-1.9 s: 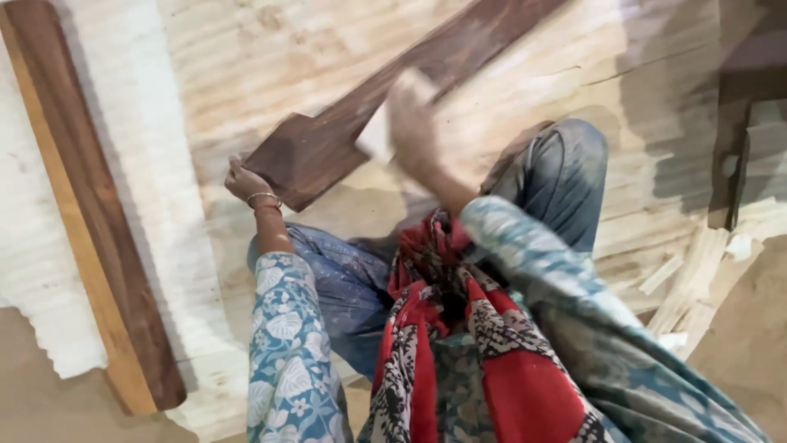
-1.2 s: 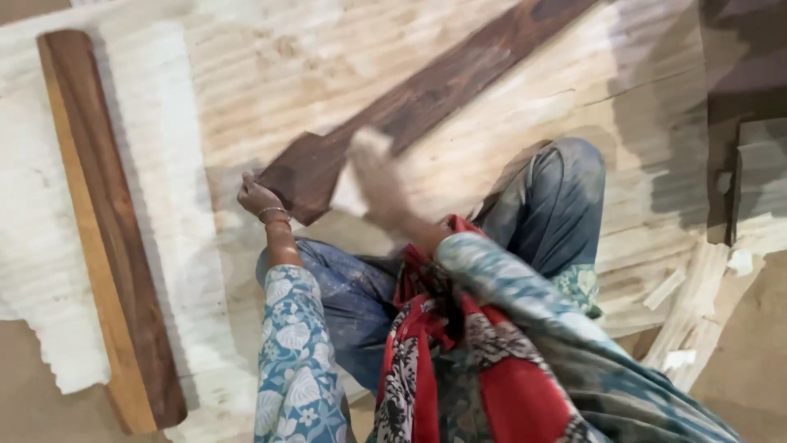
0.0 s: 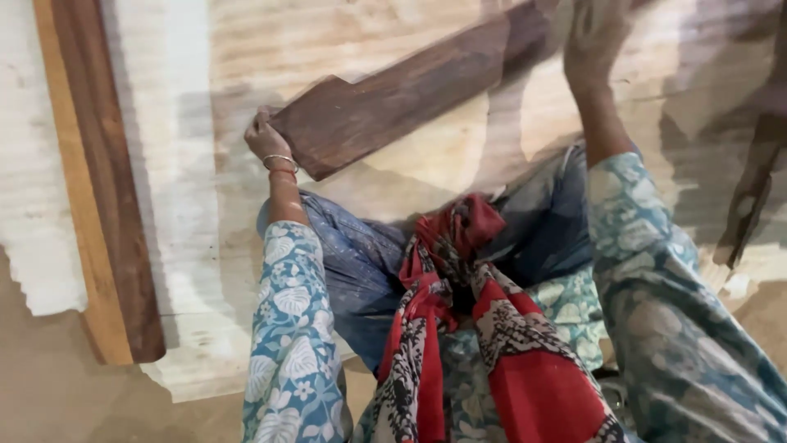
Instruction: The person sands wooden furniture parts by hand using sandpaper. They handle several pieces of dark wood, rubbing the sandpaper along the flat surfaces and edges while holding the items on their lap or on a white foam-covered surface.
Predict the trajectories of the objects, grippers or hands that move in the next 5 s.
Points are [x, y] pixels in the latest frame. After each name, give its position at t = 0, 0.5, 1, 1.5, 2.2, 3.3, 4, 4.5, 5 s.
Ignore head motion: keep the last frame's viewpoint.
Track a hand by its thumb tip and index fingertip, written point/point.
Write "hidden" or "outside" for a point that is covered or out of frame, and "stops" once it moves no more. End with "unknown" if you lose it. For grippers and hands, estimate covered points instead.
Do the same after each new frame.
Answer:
dark tapered wooden plank: [492, 55] [489, 50] [491, 50] [483, 59] [496, 54] [476, 40] [477, 26] [487, 35] [471, 38]
folded white sandpaper: [566, 18] [423, 53] [297, 84] outside [346, 50] [395, 48] [399, 59] [299, 102] [478, 8]
left hand: [258, 109]/[271, 114] [257, 111]/[274, 116] [261, 115]/[281, 121] [257, 117]/[278, 124] [272, 126]/[287, 125] [227, 110]/[288, 89] [223, 99]/[283, 82] [229, 105]/[284, 88] [219, 103]/[279, 84]

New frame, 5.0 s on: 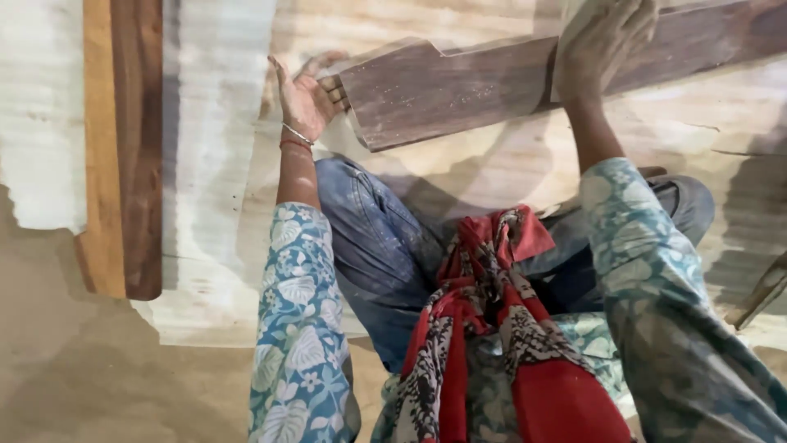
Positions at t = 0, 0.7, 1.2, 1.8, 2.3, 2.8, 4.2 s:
dark tapered wooden plank: [568, 69] [576, 56] [567, 66] [576, 71] [565, 56] [581, 60] [637, 21]
folded white sandpaper: [575, 31] [507, 14] [336, 68] [344, 77] [574, 18] [333, 52] [625, 73]
left hand: [268, 57]/[340, 52] [276, 54]/[346, 53] [279, 57]/[337, 50] [294, 54]/[349, 46] [275, 46]/[342, 49] [278, 56]/[341, 52] [375, 36]/[364, 33]
right hand: [584, 19]/outside [527, 5]/outside [361, 98]/[343, 53] [358, 102]/[349, 68] [575, 14]/outside [354, 54]/[350, 19] [655, 89]/[656, 75]

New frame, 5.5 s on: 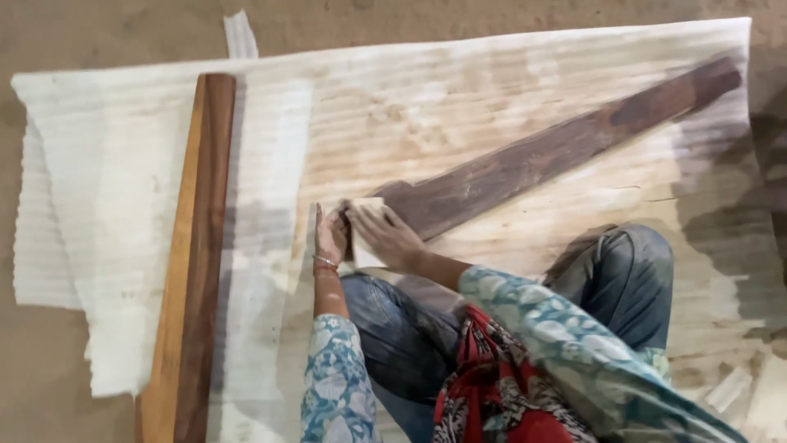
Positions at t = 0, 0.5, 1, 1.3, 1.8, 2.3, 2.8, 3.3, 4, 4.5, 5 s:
dark tapered wooden plank: [539, 158] [533, 155] [537, 158] [533, 159] [512, 164] [516, 170] [515, 161] [522, 167] [528, 166] [540, 157] [535, 181]
folded white sandpaper: [368, 231] [457, 196] [418, 207] [420, 205] [474, 186] [344, 220] [469, 183] [357, 216] [372, 239] [519, 170] [567, 178]
left hand: [316, 206]/[347, 203] [309, 199]/[345, 200] [308, 196]/[344, 196] [308, 195]/[344, 197] [293, 201]/[330, 200] [296, 198]/[333, 197] [296, 197]/[334, 196] [296, 201]/[335, 199] [325, 199]/[328, 201] [451, 213]/[438, 171] [456, 234]/[453, 174]
right hand: [368, 258]/[353, 217] [431, 232]/[438, 183] [409, 232]/[410, 189] [408, 241]/[415, 192] [458, 200]/[467, 164] [333, 258]/[335, 205] [438, 195]/[464, 160] [348, 236]/[347, 196] [372, 263]/[369, 222] [496, 181]/[525, 151] [548, 179]/[579, 150]

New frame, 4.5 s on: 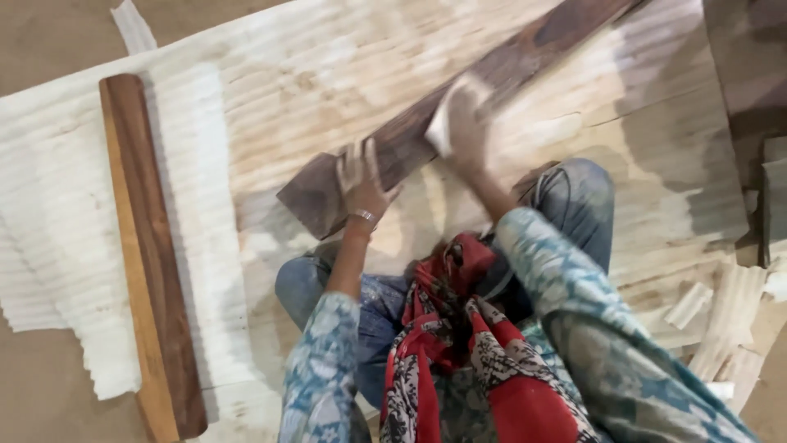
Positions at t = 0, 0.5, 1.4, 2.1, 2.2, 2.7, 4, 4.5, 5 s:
dark tapered wooden plank: [467, 98] [478, 122] [417, 149] [423, 151] [418, 147] [415, 151] [408, 154] [409, 149] [397, 148]
folded white sandpaper: [451, 117] [507, 111] [462, 122] [522, 91] [446, 140] [561, 69] [562, 78] [420, 157] [405, 170]
left hand: [393, 181]/[364, 142] [411, 198]/[390, 138] [412, 179]/[375, 137] [420, 181]/[377, 141] [415, 176]/[376, 137] [415, 180]/[374, 141] [411, 183]/[369, 142] [406, 176]/[368, 141] [391, 181]/[362, 141]
right hand: [432, 135]/[452, 96] [489, 117]/[513, 77] [465, 130]/[472, 95] [505, 90]/[553, 57] [434, 145]/[465, 106] [536, 89]/[582, 51] [536, 85]/[568, 57] [423, 159]/[437, 114] [415, 176]/[425, 129]

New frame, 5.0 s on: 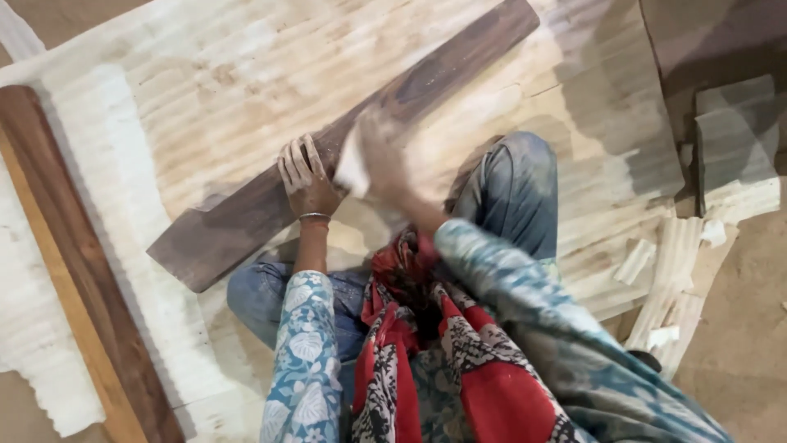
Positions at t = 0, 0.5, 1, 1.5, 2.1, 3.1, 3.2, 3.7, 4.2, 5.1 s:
dark tapered wooden plank: [344, 139] [353, 144] [356, 148] [361, 143] [360, 148] [362, 150] [362, 150] [362, 151] [367, 149] [382, 139]
folded white sandpaper: [357, 160] [492, 45] [450, 73] [456, 76] [475, 47] [464, 62] [482, 56] [482, 41] [470, 71] [493, 68]
left hand: [344, 173]/[304, 137] [362, 178]/[310, 140] [361, 173]/[310, 143] [364, 173]/[313, 142] [366, 174]/[315, 144] [366, 177]/[316, 145] [365, 177]/[315, 147] [365, 178]/[315, 147] [366, 179]/[316, 148] [374, 179]/[326, 142]
right hand: [369, 164]/[370, 115] [475, 56]/[503, 16] [438, 107]/[461, 46] [452, 81]/[469, 37] [493, 48]/[504, 12] [485, 59]/[496, 21] [493, 58]/[504, 19] [490, 46]/[509, 12] [455, 69]/[496, 44] [477, 61]/[527, 31]

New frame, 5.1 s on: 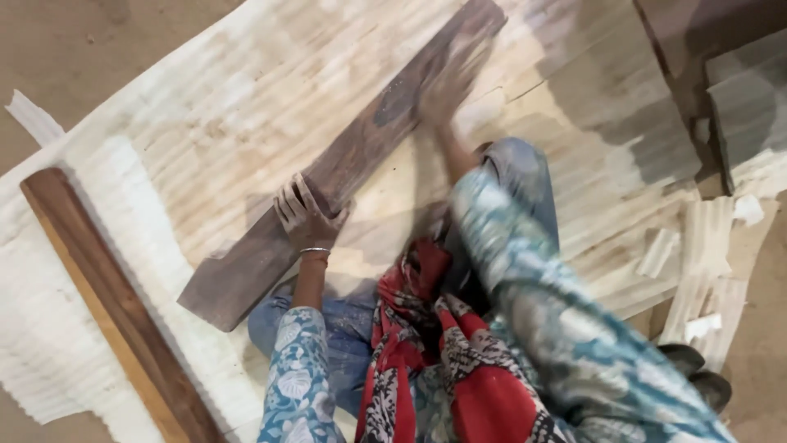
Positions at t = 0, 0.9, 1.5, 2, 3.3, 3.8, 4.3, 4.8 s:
dark tapered wooden plank: [350, 160] [352, 156] [356, 155] [341, 158] [330, 160] [346, 161] [363, 181] [371, 179]
folded white sandpaper: [453, 71] [482, 33] [462, 51] [341, 186] [272, 244] [481, 32] [501, 22] [287, 275]
left hand: [351, 200]/[296, 173] [354, 202]/[297, 175] [356, 199]/[301, 171] [326, 196]/[295, 174] [200, 278]/[191, 274] [215, 294]/[195, 304] [181, 299]/[191, 314] [191, 289]/[204, 307]
right hand: [437, 67]/[478, 30] [456, 34]/[505, 3] [439, 61]/[485, 32] [338, 189]/[350, 145] [271, 258]/[255, 212] [453, 30]/outside [490, 16]/[502, 1] [304, 263]/[285, 239]

